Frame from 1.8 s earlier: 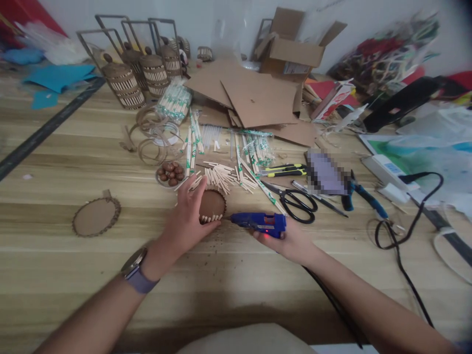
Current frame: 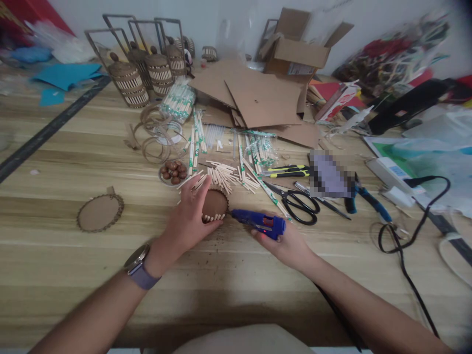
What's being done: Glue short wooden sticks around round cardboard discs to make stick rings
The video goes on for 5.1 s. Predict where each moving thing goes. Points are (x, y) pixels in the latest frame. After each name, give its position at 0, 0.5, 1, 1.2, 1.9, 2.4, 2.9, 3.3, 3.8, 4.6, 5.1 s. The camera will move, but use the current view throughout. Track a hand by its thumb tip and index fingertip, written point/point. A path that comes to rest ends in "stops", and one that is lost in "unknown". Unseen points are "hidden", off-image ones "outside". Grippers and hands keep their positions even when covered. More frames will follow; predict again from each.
blue hot glue gun: (260, 222) (254, 245) (252, 246) (252, 244) (252, 244) (252, 244) (252, 244) (252, 244) (252, 244) (257, 236) (261, 218)
short wooden stick: hidden hidden hidden hidden (234, 196) (228, 214) (226, 214) (225, 214) (222, 215) hidden hidden
right hand: (251, 229)/(250, 228) (255, 261)/(259, 247) (252, 240)/(255, 231) (246, 187)/(249, 189) (235, 199)/(237, 202) (231, 216)/(227, 217) (228, 213)/(225, 217) (225, 212)/(224, 218) (249, 216)/(257, 221) (269, 251)/(279, 244) (256, 232)/(253, 229)

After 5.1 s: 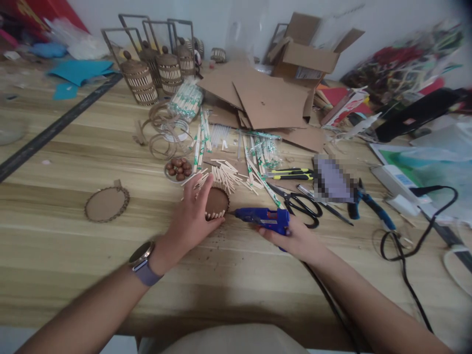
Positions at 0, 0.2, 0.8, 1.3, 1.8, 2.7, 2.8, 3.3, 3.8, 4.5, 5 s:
blue hot glue gun: (263, 218) (262, 221) (258, 222) (258, 223) (262, 220) (251, 239) stops
short wooden stick: hidden hidden hidden hidden hidden hidden hidden hidden (249, 191) (242, 199) (227, 212)
right hand: (257, 232)/(254, 229) (256, 233)/(254, 231) (254, 231)/(254, 235) (253, 231)/(254, 233) (254, 228)/(256, 229) (252, 246)/(251, 228) (252, 241)/(252, 227) (256, 192)/(253, 188) (259, 195)/(253, 190) (248, 203)/(245, 206) (230, 213)/(224, 213)

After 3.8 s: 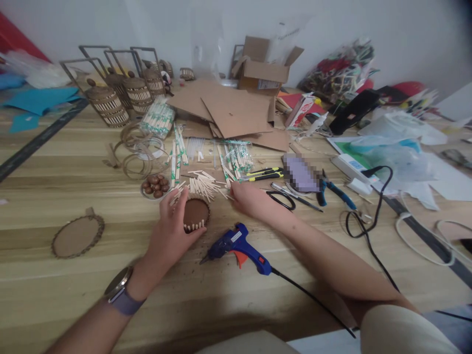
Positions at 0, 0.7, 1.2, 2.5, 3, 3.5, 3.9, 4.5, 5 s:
blue hot glue gun: (235, 243) (235, 243) (235, 243) (235, 243) (234, 243) (243, 230) (249, 218) (237, 227) (237, 228)
short wooden stick: (229, 197) (221, 205) (209, 221) (205, 222) (204, 223) hidden hidden hidden hidden
right hand: (239, 198)/(233, 195) (227, 209)/(225, 212) (212, 222)/(207, 222) (206, 222)/(207, 227) (241, 238)/(254, 238) (258, 252)/(262, 241) (241, 236)/(242, 234) (231, 237)/(238, 240) (231, 237)/(237, 240)

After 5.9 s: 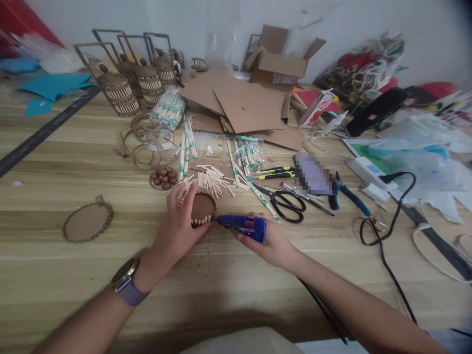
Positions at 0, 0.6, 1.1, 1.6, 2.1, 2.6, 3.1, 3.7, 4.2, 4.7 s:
blue hot glue gun: (244, 225) (247, 249) (245, 249) (245, 249) (245, 249) (245, 249) (245, 249) (276, 223) (249, 223) (246, 225)
short wooden stick: hidden hidden (231, 192) (226, 199) (215, 216) (214, 216) (212, 218) hidden hidden hidden
right hand: (237, 235)/(242, 237) (247, 264)/(248, 252) (239, 203)/(240, 199) (232, 204)/(225, 202) (218, 218)/(214, 221) (217, 217)/(214, 220) (243, 227)/(249, 231) (271, 253)/(269, 243) (243, 234)/(244, 236) (241, 234)/(243, 238)

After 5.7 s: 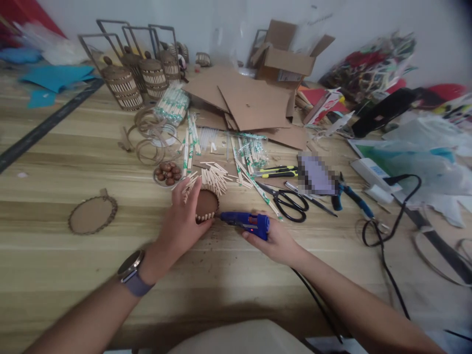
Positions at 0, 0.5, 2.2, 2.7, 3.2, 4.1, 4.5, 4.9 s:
blue hot glue gun: (247, 222) (247, 223) (244, 242) stops
right hand: (241, 231)/(245, 236) (241, 231)/(245, 235) (248, 268)/(243, 236) (242, 277)/(227, 265) unknown

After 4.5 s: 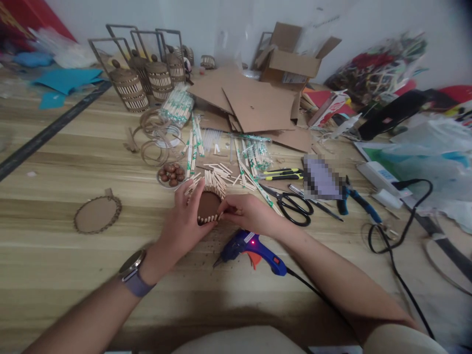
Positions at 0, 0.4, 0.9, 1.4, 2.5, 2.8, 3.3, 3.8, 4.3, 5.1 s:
blue hot glue gun: (248, 244) (248, 244) (248, 244) (248, 244) (255, 228) (253, 229) (251, 227) (251, 227) (251, 227) (249, 249)
right hand: (224, 216)/(220, 218) (223, 216)/(217, 220) (223, 215)/(216, 219) (247, 227)/(256, 232) (248, 236)/(251, 235) (246, 236)/(248, 238) (245, 235)/(247, 238) (243, 235)/(245, 238) (242, 234)/(246, 236) (252, 263)/(251, 239)

